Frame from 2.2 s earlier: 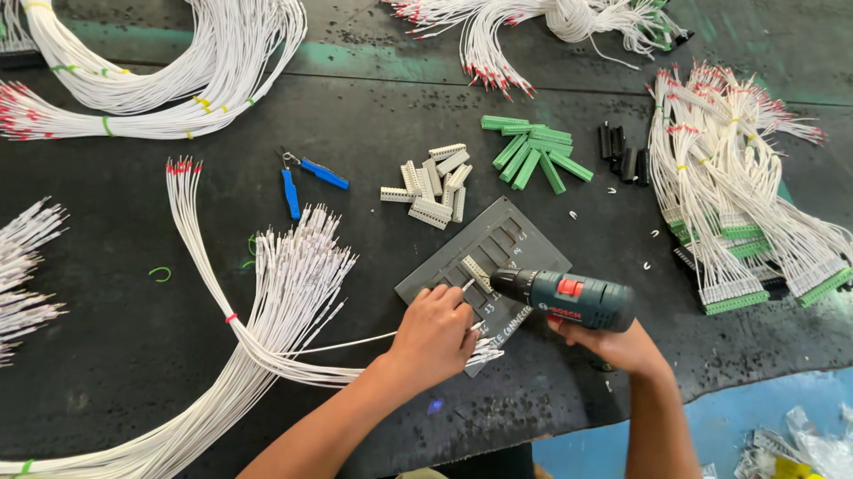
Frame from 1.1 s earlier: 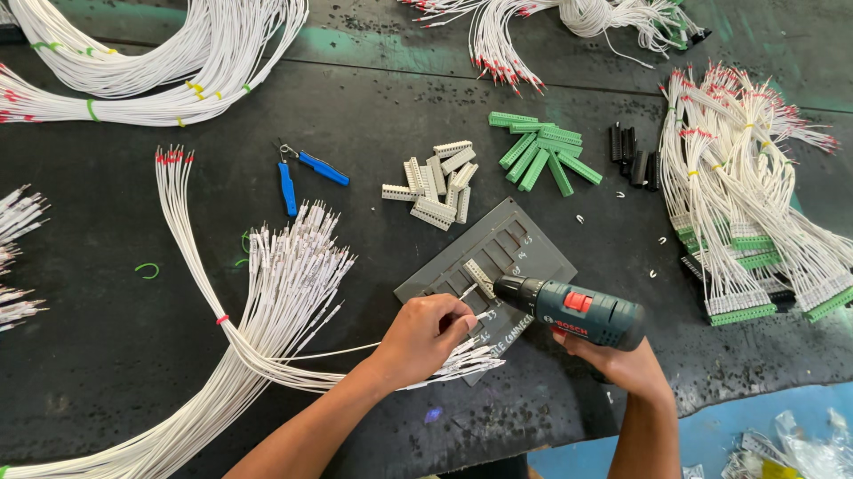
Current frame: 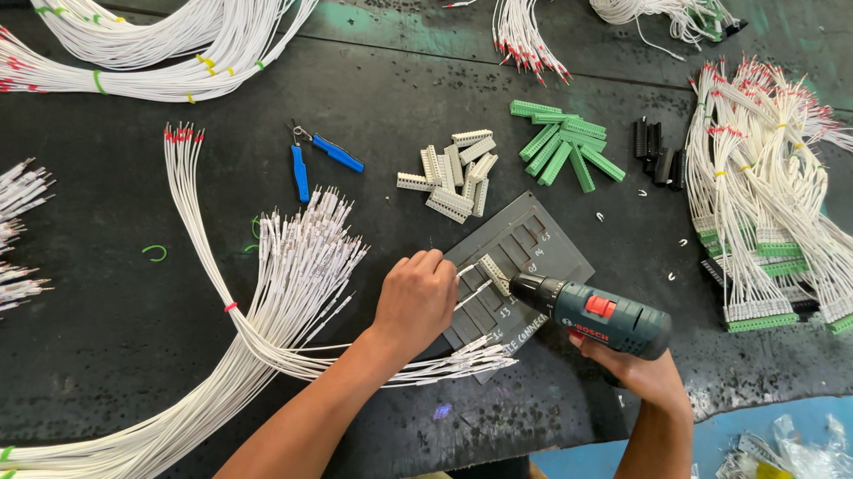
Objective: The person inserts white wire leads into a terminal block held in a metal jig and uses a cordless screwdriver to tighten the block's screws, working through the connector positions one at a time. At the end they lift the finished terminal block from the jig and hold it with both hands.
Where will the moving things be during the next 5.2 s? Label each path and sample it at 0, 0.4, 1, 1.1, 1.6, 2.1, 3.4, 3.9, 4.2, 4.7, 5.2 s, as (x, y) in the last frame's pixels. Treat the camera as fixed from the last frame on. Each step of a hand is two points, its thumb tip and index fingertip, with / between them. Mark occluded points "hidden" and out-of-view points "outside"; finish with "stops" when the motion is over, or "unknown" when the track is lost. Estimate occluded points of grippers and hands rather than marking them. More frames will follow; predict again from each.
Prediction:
teal Bosch cordless screwdriver: (602, 317) (603, 315) (590, 318) (597, 313) (580, 287) (567, 257) (555, 245) (574, 289) (567, 295) stops
left hand: (454, 281)/(446, 285) (459, 276)/(450, 282) (450, 288)/(451, 282) (450, 286)/(451, 277) (452, 288)/(464, 269) (463, 297)/(480, 272) (463, 298)/(484, 271) (467, 355)/(453, 347) (466, 371)/(457, 364) (481, 365)/(464, 357) (469, 329)/(464, 326)
right hand: (581, 344)/(583, 326) (581, 341)/(583, 323) (572, 350)/(569, 337) (572, 344)/(573, 331) (560, 322)/(560, 306) (563, 299)/(552, 270) (564, 290)/(551, 265) (560, 323)/(557, 305) (551, 323)/(558, 312) stops

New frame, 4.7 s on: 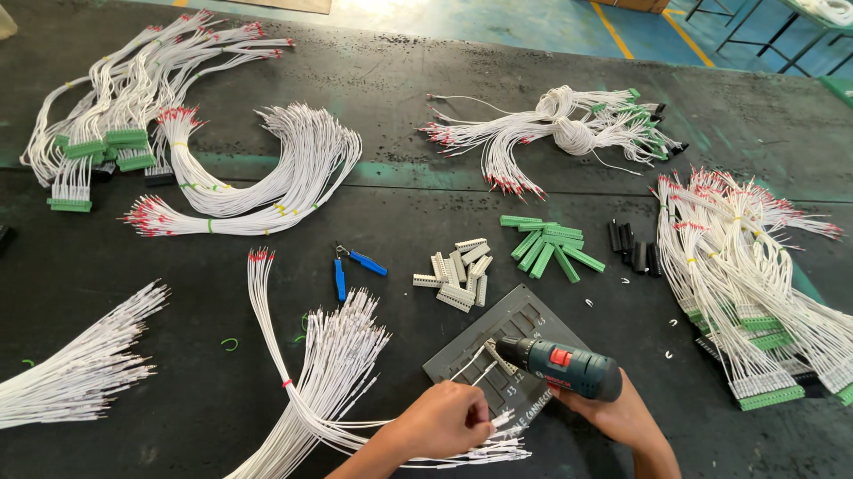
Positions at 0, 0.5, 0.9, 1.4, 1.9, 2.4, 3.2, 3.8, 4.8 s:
teal Bosch cordless screwdriver: (565, 366) (563, 367) (565, 373) (568, 372) (570, 374) (574, 376) stops
left hand: (490, 431)/(475, 425) (476, 396)/(472, 392) (485, 388)/(475, 388) (483, 380)/(481, 391) (477, 378)/(478, 391) (488, 432)/(476, 420) (490, 398)/(489, 407) (488, 396)/(481, 397) (490, 385)/(485, 387)

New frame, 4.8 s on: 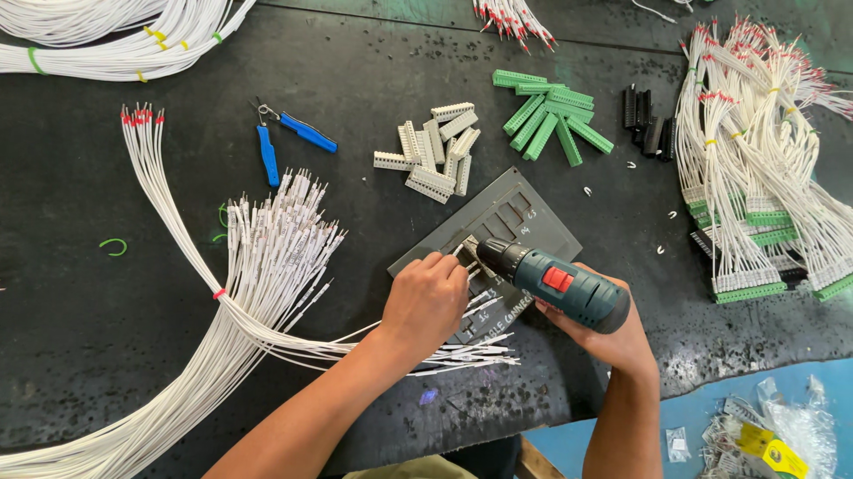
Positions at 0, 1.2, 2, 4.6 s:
teal Bosch cordless screwdriver: (561, 286) (598, 294) (597, 282) hidden
small bundle of white wire leads with red tie: (220, 294) (225, 289) (229, 292) (250, 262)
left hand: (461, 290)/(454, 293) (466, 281)/(460, 279) (466, 287)/(463, 279) (467, 283)/(463, 271)
right hand: (540, 307)/(546, 291) (576, 329)/(577, 313) (585, 323)/(580, 297) (478, 218)/(479, 212)

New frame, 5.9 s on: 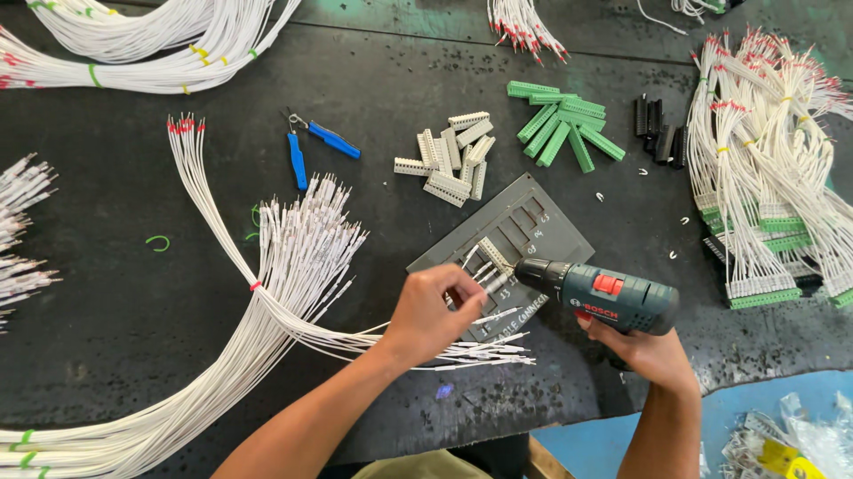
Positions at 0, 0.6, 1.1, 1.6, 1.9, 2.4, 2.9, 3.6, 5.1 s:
teal Bosch cordless screwdriver: (608, 294) (621, 299) (631, 303) (631, 304) (628, 305) (609, 293) (595, 271) (563, 249) (594, 285)
left hand: (482, 298)/(478, 299) (465, 273)/(455, 276) (466, 278)/(458, 280) (467, 277)/(458, 278) (470, 276)/(466, 275) (469, 272)/(469, 267) (470, 271)/(472, 263) (472, 273)/(471, 266) (485, 300)/(475, 304)
right hand: (588, 326)/(589, 310) (597, 328)/(597, 312) (602, 335)/(602, 320) (604, 335)/(605, 322) (600, 336)/(600, 317) (581, 324)/(580, 306) (591, 311)/(580, 282) (582, 283)/(593, 257) (577, 315)/(575, 298)

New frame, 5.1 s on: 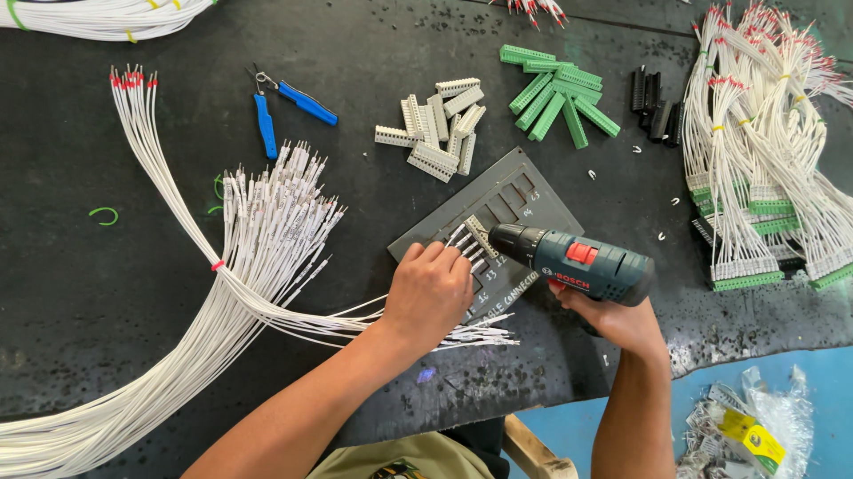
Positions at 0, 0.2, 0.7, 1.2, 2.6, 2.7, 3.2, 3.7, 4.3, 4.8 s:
teal Bosch cordless screwdriver: (581, 263) (582, 264) (581, 263) (590, 265) (566, 252) (578, 261) (581, 277) (580, 274) (581, 267) (589, 279)
left hand: (469, 278)/(458, 283) (467, 275)/(457, 282) (468, 273)/(460, 280) (465, 269)/(458, 268) (468, 272)/(462, 267) (475, 285)/(469, 273) (494, 310)/(485, 303) (489, 300)/(486, 304) (464, 270)/(459, 270) (452, 257)/(439, 260)
right hand: (562, 294)/(561, 277) (561, 293)/(561, 276) (558, 292)/(561, 278) (566, 299)/(567, 283) (580, 286)/(597, 264) (579, 299)/(584, 272) (565, 305)/(566, 287) (564, 300)/(566, 287) (567, 297)/(564, 284) (571, 303)/(574, 288)

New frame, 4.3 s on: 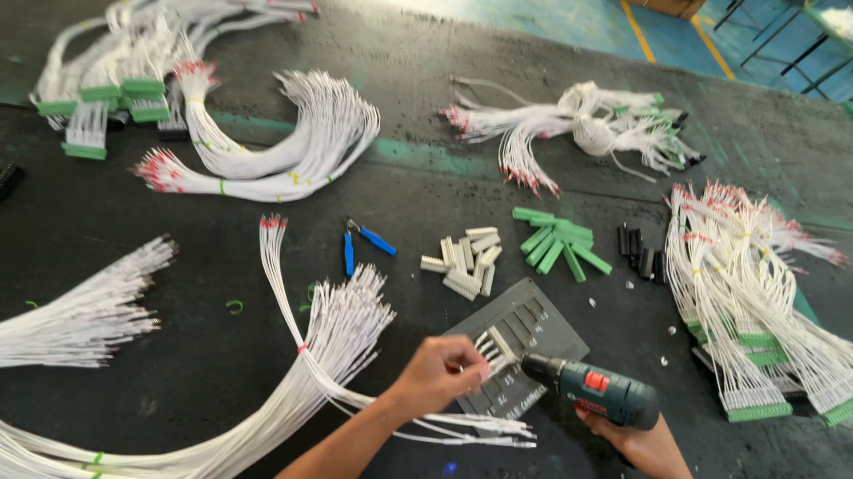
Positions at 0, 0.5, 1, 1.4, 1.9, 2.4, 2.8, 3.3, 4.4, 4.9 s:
teal Bosch cordless screwdriver: (597, 391) (604, 402) (606, 407) (610, 410) (610, 405) (609, 409) (610, 411) (610, 412) (580, 364) (552, 333)
left hand: (486, 375)/(482, 376) (476, 363)/(466, 365) (471, 356)/(464, 358) (468, 347)/(465, 351) (475, 348)/(469, 351) (470, 358)/(464, 359) stops
right hand: (587, 421)/(583, 408) (589, 426)/(590, 410) (589, 429)/(592, 411) (591, 430)/(593, 413) (593, 430)/(593, 411) (590, 431)/(594, 412) (591, 432)/(593, 414) (594, 433)/(593, 415) (568, 395)/(569, 381) (558, 367)/(552, 335)

